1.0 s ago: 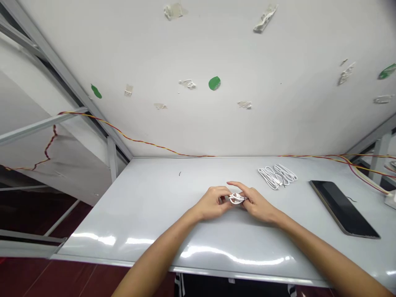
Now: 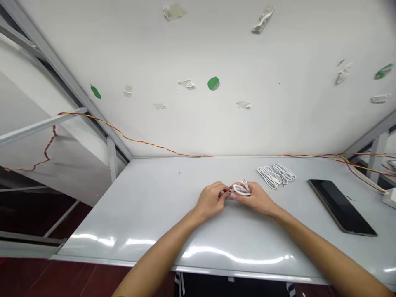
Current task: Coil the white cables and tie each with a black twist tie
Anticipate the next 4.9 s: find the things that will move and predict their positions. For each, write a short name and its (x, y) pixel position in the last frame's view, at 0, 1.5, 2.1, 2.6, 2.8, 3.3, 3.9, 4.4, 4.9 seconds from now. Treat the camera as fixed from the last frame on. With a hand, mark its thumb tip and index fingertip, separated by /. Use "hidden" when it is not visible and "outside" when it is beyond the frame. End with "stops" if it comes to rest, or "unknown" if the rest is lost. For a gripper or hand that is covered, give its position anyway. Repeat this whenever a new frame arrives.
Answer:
white USB cable: (241, 189) hidden (231, 188) (228, 190) (228, 189) (227, 189) (232, 193) (220, 208) (220, 215)
left hand: (227, 192)/(230, 194) (233, 193)/(233, 187) (231, 187)/(227, 187) (228, 183)/(224, 184) (224, 183)/(222, 183) (219, 185)/(222, 181) (225, 188)/(227, 185) (132, 190)/(128, 187) (176, 195)/(174, 194)

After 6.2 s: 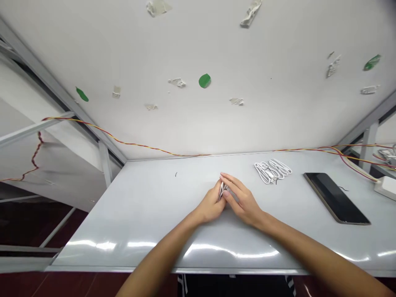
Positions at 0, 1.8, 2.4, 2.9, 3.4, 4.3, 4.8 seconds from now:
white USB cable: (222, 190) (223, 185) (233, 192) (230, 189) (222, 183) (223, 187) (226, 189)
black twist tie: hidden hidden (235, 176) (232, 189) (229, 183) (227, 187) (226, 189)
left hand: (231, 194)/(231, 177) (228, 186)/(229, 193) (235, 195)/(226, 175) (231, 190)/(227, 187) (223, 182)/(220, 184) (226, 189)/(229, 187) (232, 192)/(225, 181)
right hand: (227, 192)/(222, 175) (270, 165)/(268, 165) (237, 177)/(237, 177) (230, 192)/(228, 191) (229, 183)/(229, 183) (231, 189)/(222, 184) (236, 188)/(226, 190)

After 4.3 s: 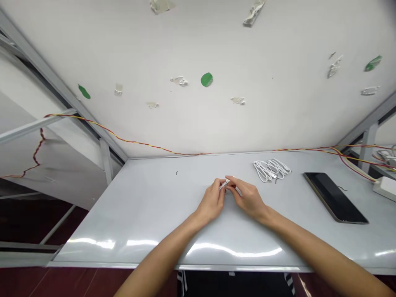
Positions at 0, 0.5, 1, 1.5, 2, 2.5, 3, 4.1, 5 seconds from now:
white USB cable: (224, 185) (226, 188) (224, 186) (225, 186) (230, 191) (184, 171) (175, 179) stops
white USB cable: (264, 171) (264, 171) (264, 171) (264, 171) (264, 171) (261, 171) (230, 192) (226, 193) (226, 182)
black twist tie: (228, 185) (226, 187) (227, 183) (226, 186) (209, 184) (192, 181) (175, 178) stops
left hand: (226, 188)/(230, 185) (232, 191)/(226, 180) (230, 193)/(226, 185) (231, 194)/(223, 172) (221, 190)/(231, 187) (184, 180)/(189, 172) (217, 186)/(221, 178) (224, 187)/(225, 192) (224, 187)/(227, 183)
right hand: (232, 188)/(222, 182) (236, 187)/(226, 189) (234, 184)/(228, 186) (234, 187)/(226, 190) (229, 186)/(227, 189) (257, 166)/(258, 168) (232, 181)/(230, 180) (231, 190)/(234, 191) (233, 187)/(229, 185)

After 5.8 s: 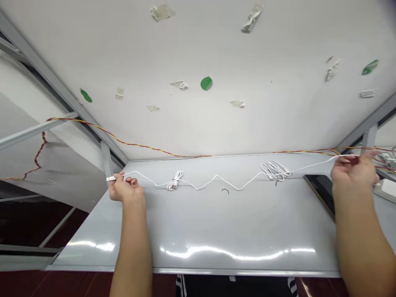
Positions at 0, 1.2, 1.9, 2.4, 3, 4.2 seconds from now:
white USB cable: (217, 176) (225, 186) (222, 180) (224, 173) (212, 200) (205, 185)
left hand: (122, 173)/(118, 175) (205, 176)/(202, 182) (210, 175)/(209, 183) (215, 185)/(214, 173) (208, 171)/(213, 178) (204, 169)/(206, 170)

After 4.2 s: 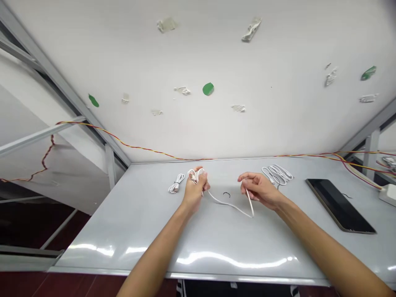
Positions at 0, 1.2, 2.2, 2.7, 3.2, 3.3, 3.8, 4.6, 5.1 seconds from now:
white USB cable: (207, 188) (212, 184) (232, 199) (234, 213) (231, 198) (232, 197) (214, 176) (220, 186) (229, 202)
left hand: (206, 172)/(208, 173) (218, 179)/(225, 179) (232, 189)/(237, 194) (241, 204)/(245, 218) (237, 204)/(236, 211) (234, 199)/(234, 207) (218, 179)/(220, 180) (228, 195)/(223, 195) (244, 211)/(241, 200)
right hand: (241, 182)/(239, 184) (235, 182)/(237, 177) (236, 191)/(232, 194) (236, 195)/(245, 209) (232, 188)/(237, 198) (233, 185)/(233, 193) (230, 194)/(230, 197) (234, 188)/(231, 192) (234, 191)/(230, 192)

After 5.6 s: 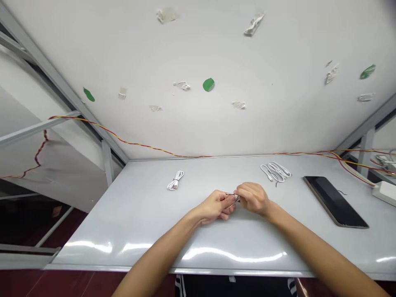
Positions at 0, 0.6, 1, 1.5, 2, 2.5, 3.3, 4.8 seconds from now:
white USB cable: (235, 199) (234, 182) (231, 180) (231, 180) (230, 179) (226, 179) (225, 189) (238, 195)
black twist tie: (231, 194) (228, 181) hidden hidden hidden hidden (216, 191) hidden
left hand: (239, 197)/(233, 209) (230, 185)/(236, 187) (229, 183)/(230, 193) (229, 184)/(232, 189) (230, 184)/(230, 182) (224, 180)/(223, 186) (227, 187)/(229, 198) (225, 193)/(236, 189)
right hand: (236, 192)/(234, 195) (232, 185)/(230, 185) (229, 187)/(226, 187) (229, 186)/(228, 189) (230, 186)/(230, 188) (229, 188)/(225, 186) (231, 188)/(225, 186) (234, 191)/(234, 190)

